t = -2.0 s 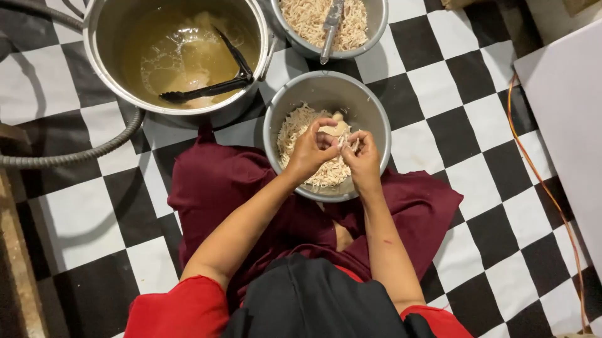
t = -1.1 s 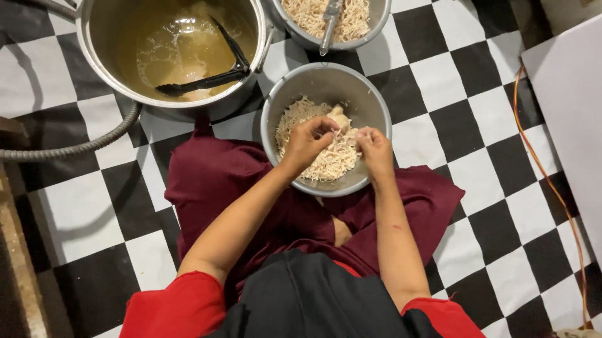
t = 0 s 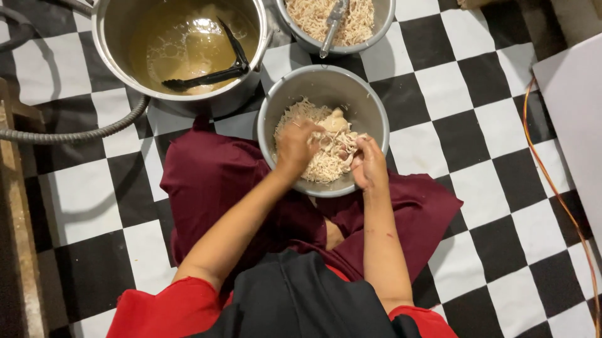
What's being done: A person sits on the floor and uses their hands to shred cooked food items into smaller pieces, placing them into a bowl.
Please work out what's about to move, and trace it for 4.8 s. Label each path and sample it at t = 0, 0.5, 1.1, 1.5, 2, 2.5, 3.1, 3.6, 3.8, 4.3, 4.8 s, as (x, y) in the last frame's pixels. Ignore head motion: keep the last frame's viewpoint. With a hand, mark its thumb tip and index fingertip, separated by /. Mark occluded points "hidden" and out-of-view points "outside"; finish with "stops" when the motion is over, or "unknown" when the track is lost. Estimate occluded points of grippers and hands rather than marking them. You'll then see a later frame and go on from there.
small piece of cooked chicken: (352, 143) (366, 138) (334, 138) (333, 137) (336, 139) (337, 143) (337, 141) (341, 142) (340, 140) (335, 139) (335, 137)
left hand: (317, 140)/(322, 132) (328, 146)/(327, 143) (326, 140)/(322, 131) (332, 145)/(326, 128) (330, 144)/(324, 122) (328, 144)/(320, 119) (334, 151)/(332, 142) (329, 149)/(329, 144) (324, 145)/(334, 139) (330, 146)/(323, 118) (329, 146)/(323, 112)
right hand: (359, 138)/(360, 139) (375, 136)/(382, 133) (338, 144)/(345, 134) (349, 145)/(349, 133) (349, 143)/(345, 138) (343, 143)/(344, 137) (340, 147)/(345, 136) (347, 145)/(346, 138) (344, 139)/(349, 132) (332, 145)/(342, 135) (332, 149)/(339, 139)

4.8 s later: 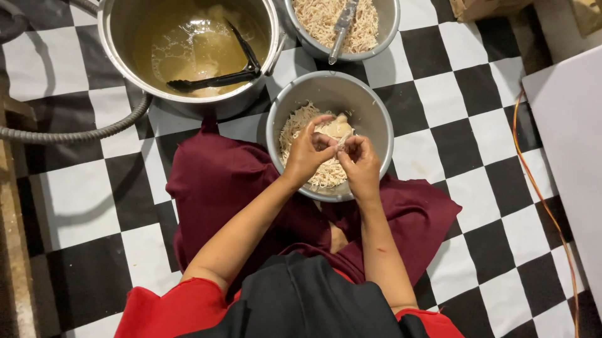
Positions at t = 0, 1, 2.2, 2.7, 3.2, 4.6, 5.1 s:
left hand: (336, 150)/(329, 116) (335, 151)/(331, 118) (318, 130)/(317, 123) (307, 133)/(305, 122) (320, 142)/(318, 138) (343, 150)/(345, 127) (350, 143)/(348, 114)
right hand: (338, 153)/(345, 143) (337, 148)/(342, 140) (331, 157)/(334, 151) (330, 147)/(336, 142) (330, 145)/(332, 135) (344, 150)/(352, 140) (347, 152)/(351, 141)

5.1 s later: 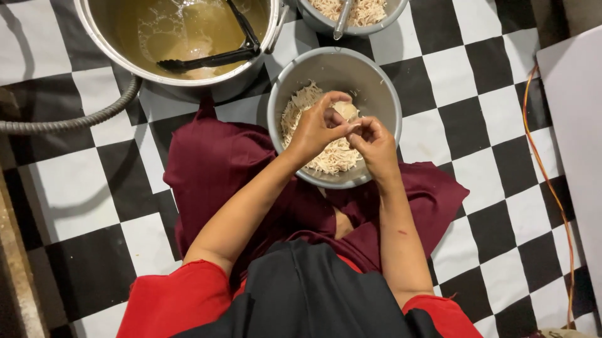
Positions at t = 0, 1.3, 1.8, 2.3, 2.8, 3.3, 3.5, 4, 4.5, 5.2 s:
large chunk of cooked chicken: (345, 111) (352, 102) (351, 96) (360, 105) (350, 116) stops
pale pink strip of chicken: hidden hidden (332, 106) (324, 91) (344, 116) (344, 110) (343, 113) (346, 109) (341, 114) (346, 118)
left hand: (351, 130)/(349, 98) (343, 116)/(335, 98) (338, 112)/(337, 102) (320, 96)/(319, 90) (334, 129)/(339, 113) (336, 110)/(339, 104) (343, 121)/(345, 108) (338, 113)/(334, 95) (339, 115)/(343, 102) (340, 119)/(343, 110)
right hand: (347, 138)/(352, 127) (358, 109)/(351, 99) (338, 117)/(348, 102) (349, 127)/(357, 115) (347, 114)/(354, 100) (353, 119)/(357, 106) (348, 117)/(354, 109) (358, 116)/(357, 114) (336, 123)/(344, 116) (348, 116)/(345, 111)

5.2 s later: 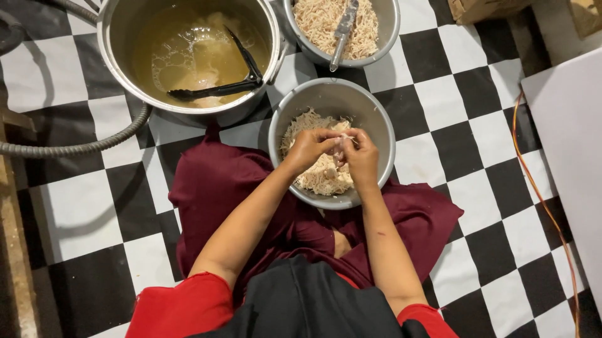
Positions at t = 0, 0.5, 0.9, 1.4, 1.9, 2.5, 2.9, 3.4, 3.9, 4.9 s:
left hand: (337, 142)/(340, 133) (335, 145)/(339, 136) (333, 144)/(340, 131) (341, 146)/(341, 128) (343, 146)/(341, 141) (233, 67)/(222, 41) (343, 144)/(343, 140) (321, 159)/(319, 157) (335, 155)/(333, 150) (337, 154)/(335, 143)
right hand: (344, 139)/(341, 134) (340, 145)/(345, 138) (355, 138)/(355, 132) (351, 139)/(348, 132) (349, 147)/(347, 141) (356, 148)/(347, 133) (345, 147)/(348, 134) (352, 154)/(354, 144) (340, 149)/(344, 143) (337, 152)/(343, 142)

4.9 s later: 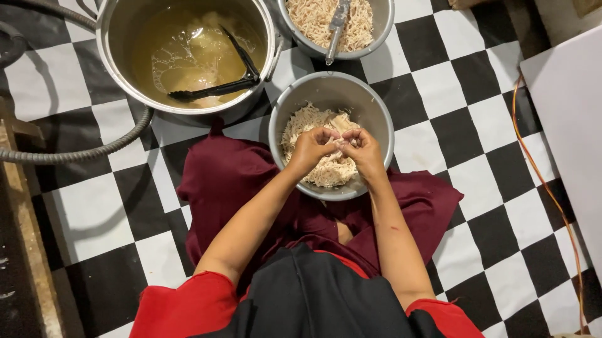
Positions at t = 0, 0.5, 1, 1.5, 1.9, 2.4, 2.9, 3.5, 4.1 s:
small piece of cooked chicken: (339, 142) (338, 139) (337, 135) (333, 138) (342, 139) (337, 139) (337, 137) (342, 128) (335, 118)
left hand: (338, 148)/(336, 137) (338, 143)/(336, 129) (335, 141)/(331, 123) (328, 135)/(330, 123) (332, 143)/(328, 116) (334, 145)/(327, 118) (333, 144)/(328, 118) (331, 135)/(323, 109) (330, 126)/(328, 100)
right hand: (338, 146)/(344, 136) (339, 145)/(345, 134) (352, 143)/(349, 137) (333, 149)/(338, 139) (342, 143)/(346, 140) (337, 146)/(341, 135) (335, 147)/(337, 136) (346, 134)/(347, 129) (336, 126)/(336, 115)

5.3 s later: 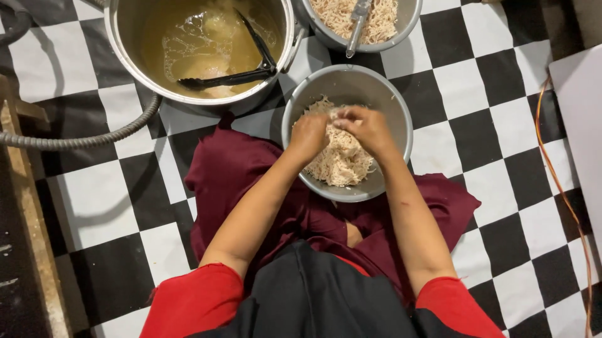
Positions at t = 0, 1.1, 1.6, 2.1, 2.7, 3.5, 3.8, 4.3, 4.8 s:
left hand: (324, 135)/(328, 122) (319, 152)/(319, 156) (314, 134)/(314, 143) (330, 134)/(321, 120) (325, 123)/(326, 123) (351, 135)/(348, 126) (355, 142)/(354, 134) (356, 140)/(351, 127) (355, 141)/(353, 132)
right hand: (335, 126)/(339, 120) (324, 117)/(325, 114) (347, 109)/(334, 101) (335, 120)/(333, 114) (358, 137)/(353, 134) (364, 150)/(364, 143) (363, 145)/(368, 134) (382, 139)/(386, 132) (361, 144)/(368, 134)

